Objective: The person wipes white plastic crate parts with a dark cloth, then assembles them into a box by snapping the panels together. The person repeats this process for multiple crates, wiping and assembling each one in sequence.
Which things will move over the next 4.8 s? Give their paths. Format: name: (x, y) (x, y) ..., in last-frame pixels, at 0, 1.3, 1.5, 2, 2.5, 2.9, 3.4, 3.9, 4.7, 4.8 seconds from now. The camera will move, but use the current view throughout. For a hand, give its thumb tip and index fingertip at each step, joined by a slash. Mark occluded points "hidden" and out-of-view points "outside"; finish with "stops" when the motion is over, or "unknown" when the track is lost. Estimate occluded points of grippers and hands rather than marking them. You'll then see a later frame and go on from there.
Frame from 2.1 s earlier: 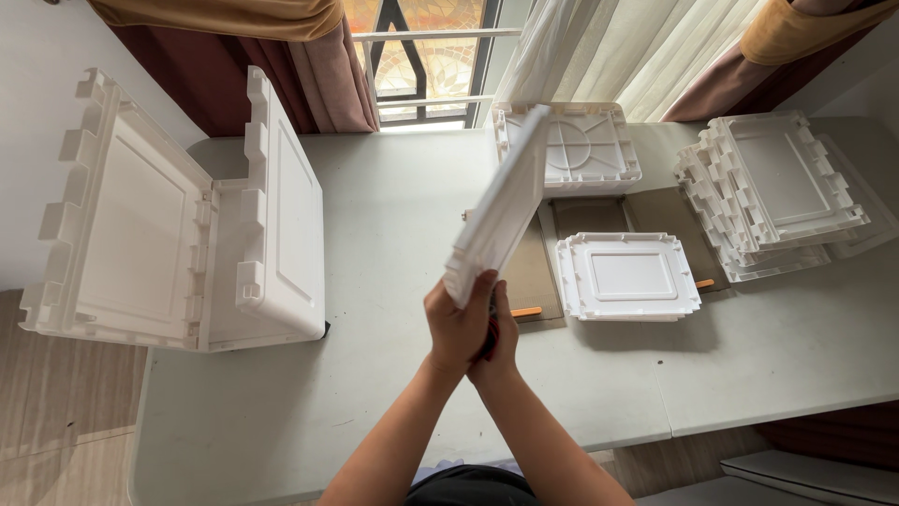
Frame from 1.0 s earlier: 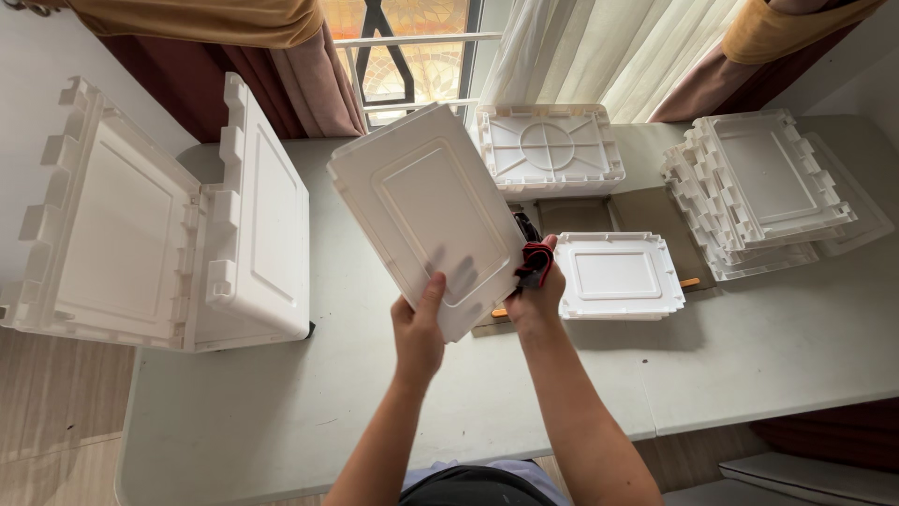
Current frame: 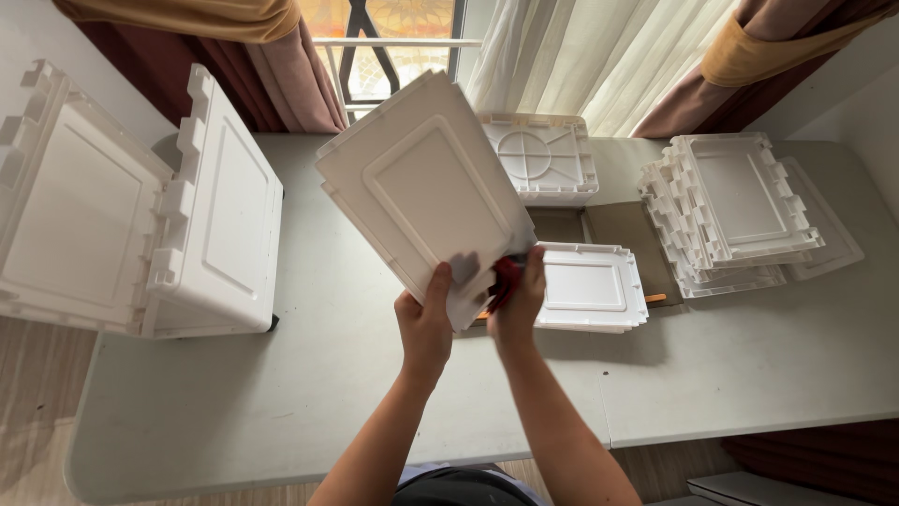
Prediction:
white plastic crate end panel: (426, 194) (432, 291) (412, 287) (412, 260) (389, 264) (387, 277) (384, 328) (383, 355) (330, 354) (317, 355)
dark checked cloth with red trim: (506, 278) hidden hidden hidden hidden (473, 260) stops
left hand: (442, 268)/(460, 270) (392, 343)/(396, 314) (371, 351)/(367, 307) (236, 319)/(240, 294) (161, 321)/(177, 303) (100, 326)/(117, 310) (91, 335)/(113, 317) (224, 383)/(227, 342) (239, 396)/(247, 380) (223, 397)/(232, 379)
right hand: (544, 251)/(518, 248) (476, 228)/(467, 222) (467, 233)/(456, 218) (473, 204)/(467, 190) (461, 223)/(458, 208) (468, 266)/(465, 248) (453, 325)/(449, 306) (456, 329)/(450, 319) (437, 323)/(422, 326) (419, 331)/(414, 333)

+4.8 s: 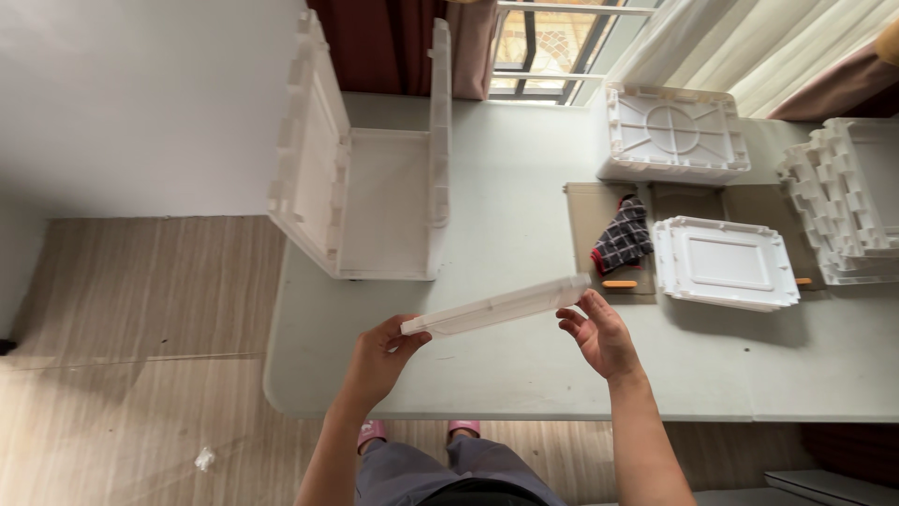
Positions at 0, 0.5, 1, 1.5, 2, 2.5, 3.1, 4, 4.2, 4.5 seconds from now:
white plastic crate end panel: (497, 308) (449, 297) (420, 300) (429, 308) (372, 294) (351, 257) (353, 252) (351, 256) (347, 259) (352, 250)
left hand: (425, 335)/(427, 321) (351, 311)/(353, 288) (320, 303)/(322, 281) (307, 303)/(316, 292) (276, 268)/(286, 254) (288, 254)/(258, 189) (311, 245)/(301, 191) (305, 244)/(298, 198) (302, 231)/(303, 196) (292, 215)/(304, 195)
right hand: (590, 295)/(579, 297) (529, 303)/(528, 293) (509, 315)/(509, 304) (502, 324)/(501, 311) (427, 292)/(425, 279) (401, 249)/(401, 232) (401, 239)/(399, 221) (406, 248)/(398, 236) (400, 252)/(391, 240) (403, 239)/(391, 223)

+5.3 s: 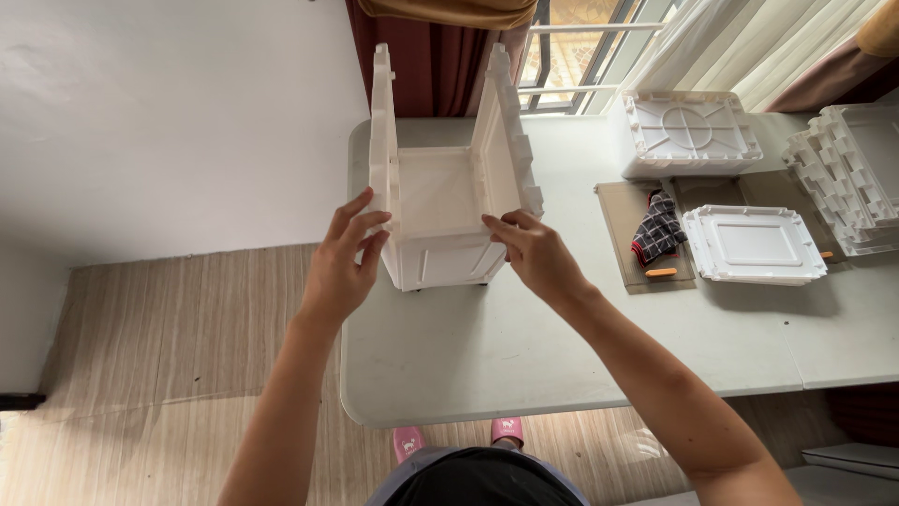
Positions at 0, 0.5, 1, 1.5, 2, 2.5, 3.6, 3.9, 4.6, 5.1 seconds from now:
white plastic crate end panel: (448, 257) (450, 256) (449, 254) (456, 278) (484, 302) (500, 312) (552, 310) (593, 292) (619, 271) (624, 259)
partly assembled white crate: (442, 183) (442, 183) (442, 183) (442, 183) (442, 183) (442, 183) (442, 183) (442, 183) (442, 183) (442, 205)
left hand: (386, 234)/(387, 217) (381, 234)/(386, 225) (384, 234)/(389, 227) (391, 239)/(399, 212) (404, 315)/(399, 302) (432, 334)/(431, 308) (479, 310)/(483, 293) (471, 296)/(472, 281) (513, 269)/(480, 240) (505, 255)/(497, 250)
right hand: (508, 241)/(484, 219) (510, 238)/(483, 217) (506, 234)/(490, 217) (493, 259)/(483, 248) (547, 270)/(554, 273) (567, 307)/(583, 288) (608, 324)/(616, 309) (642, 328)/(655, 315) (668, 316)/(675, 307) (676, 303)/(678, 292)

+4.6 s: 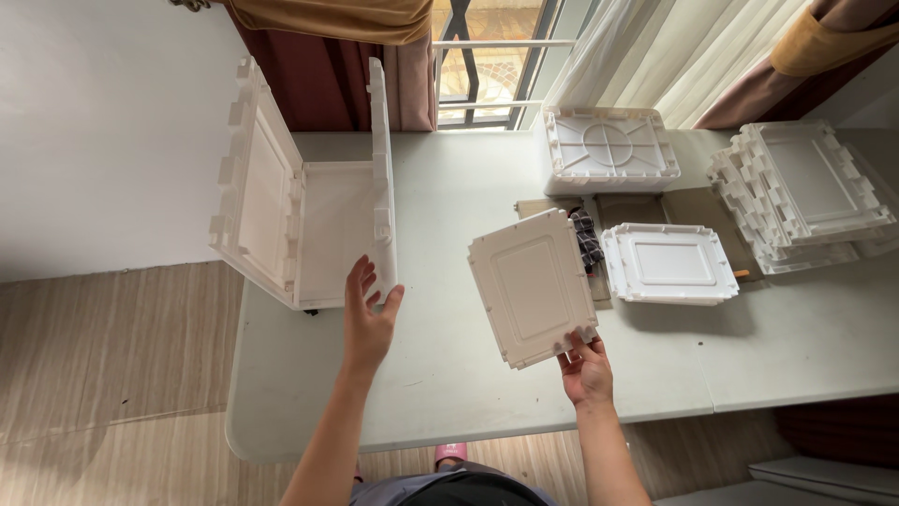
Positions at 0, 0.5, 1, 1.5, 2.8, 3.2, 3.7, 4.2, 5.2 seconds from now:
white plastic crate end panel: (532, 288) (537, 276) (551, 254) (549, 263) (457, 275) (456, 270) (460, 302) (457, 309) (436, 239)
partly assembled white crate: (329, 214) (330, 220) (368, 213) (377, 225) (334, 201) (329, 197) stops
left hand: (399, 288)/(367, 257) (399, 272)/(394, 267) (354, 298)/(353, 295) (290, 281)/(279, 255) (216, 199)/(212, 173) (220, 219)/(198, 173) (281, 282)/(295, 261) (393, 339)/(409, 292) (383, 286)/(391, 260)
right hand: (576, 335)/(585, 326) (584, 322)/(589, 311) (603, 299)/(604, 290) (604, 303)/(598, 297) (518, 300)/(511, 286) (522, 294)/(516, 276) (529, 302)/(531, 288) (536, 277)/(528, 260) (483, 235)/(467, 233)

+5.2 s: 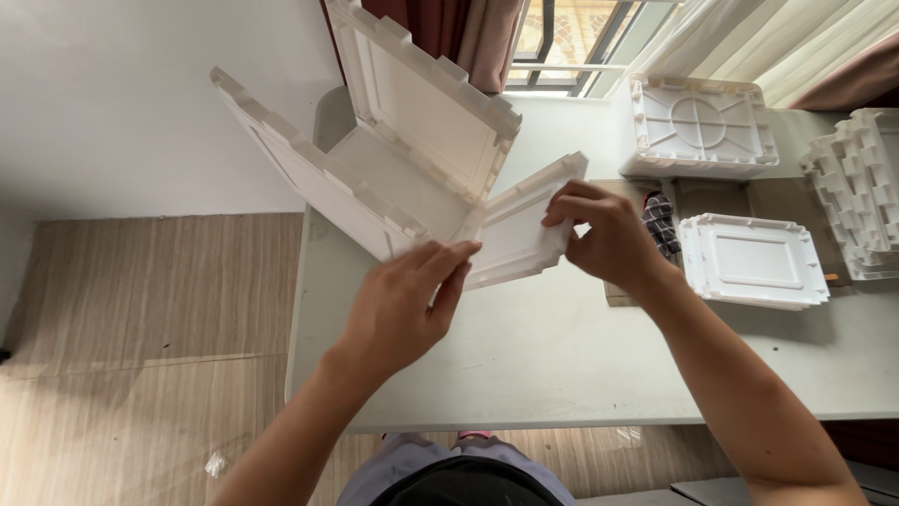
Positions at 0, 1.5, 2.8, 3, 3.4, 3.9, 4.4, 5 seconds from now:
white plastic crate end panel: (517, 228) (464, 222) (462, 219) (461, 220) (460, 224) (462, 225) (449, 224) (424, 225)
partly assembled white crate: (386, 162) (386, 162) (386, 162) (386, 162) (386, 162) (386, 162) (382, 163) (368, 160)
left hand: (458, 277)/(467, 248) (418, 261)/(427, 250) (414, 267)/(423, 258) (411, 269)/(418, 263) (406, 272)/(411, 270) (411, 269)/(416, 266) (407, 271)/(412, 268) (369, 259)/(368, 260)
right hand: (566, 226)/(551, 223) (489, 204)/(485, 207) (485, 191)/(480, 195) (490, 196)/(480, 196) (491, 207)/(484, 207) (493, 204)/(487, 201) (471, 195)/(470, 193) (445, 202)/(433, 188)

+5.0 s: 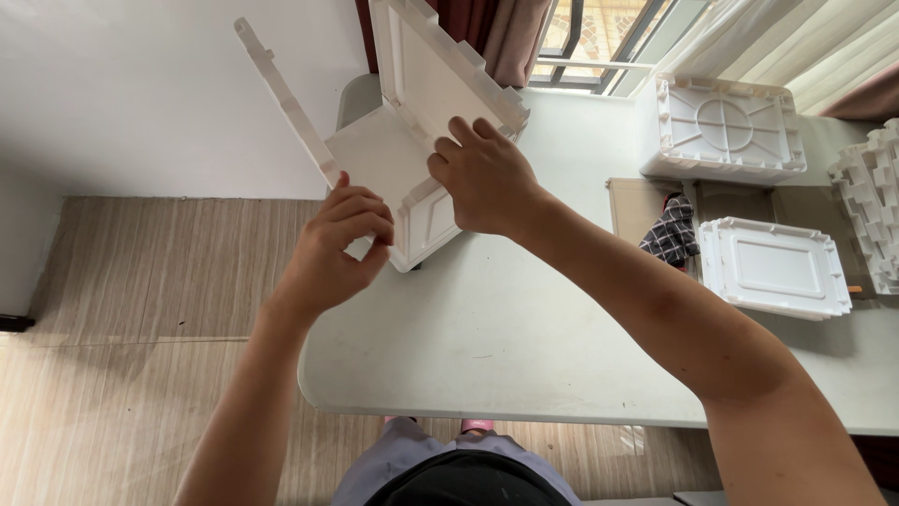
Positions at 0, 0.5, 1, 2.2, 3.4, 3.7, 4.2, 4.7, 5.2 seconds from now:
white plastic crate end panel: (442, 211) (443, 211) (440, 214) (452, 206) (450, 186) (459, 184) (502, 166) (570, 123) (586, 106)
partly assembled white crate: (391, 145) (394, 142) (397, 136) (397, 141) (379, 130) (384, 129) (418, 123) (467, 138) (495, 169)
left hand: (387, 241)/(385, 241) (394, 217)/(397, 198) (392, 223)/(395, 187) (402, 230)/(399, 186) (310, 167)/(307, 144) (292, 170)/(293, 147) (281, 164)/(282, 141) (294, 123)/(292, 98) (372, 112)/(367, 96)
right hand: (466, 189)/(454, 174) (456, 191)/(441, 184) (449, 193)/(431, 180) (522, 186)/(524, 127) (358, 230)/(383, 182) (369, 210)/(389, 186) (469, 207)/(471, 158) (589, 179)/(578, 156) (656, 146)/(624, 130)

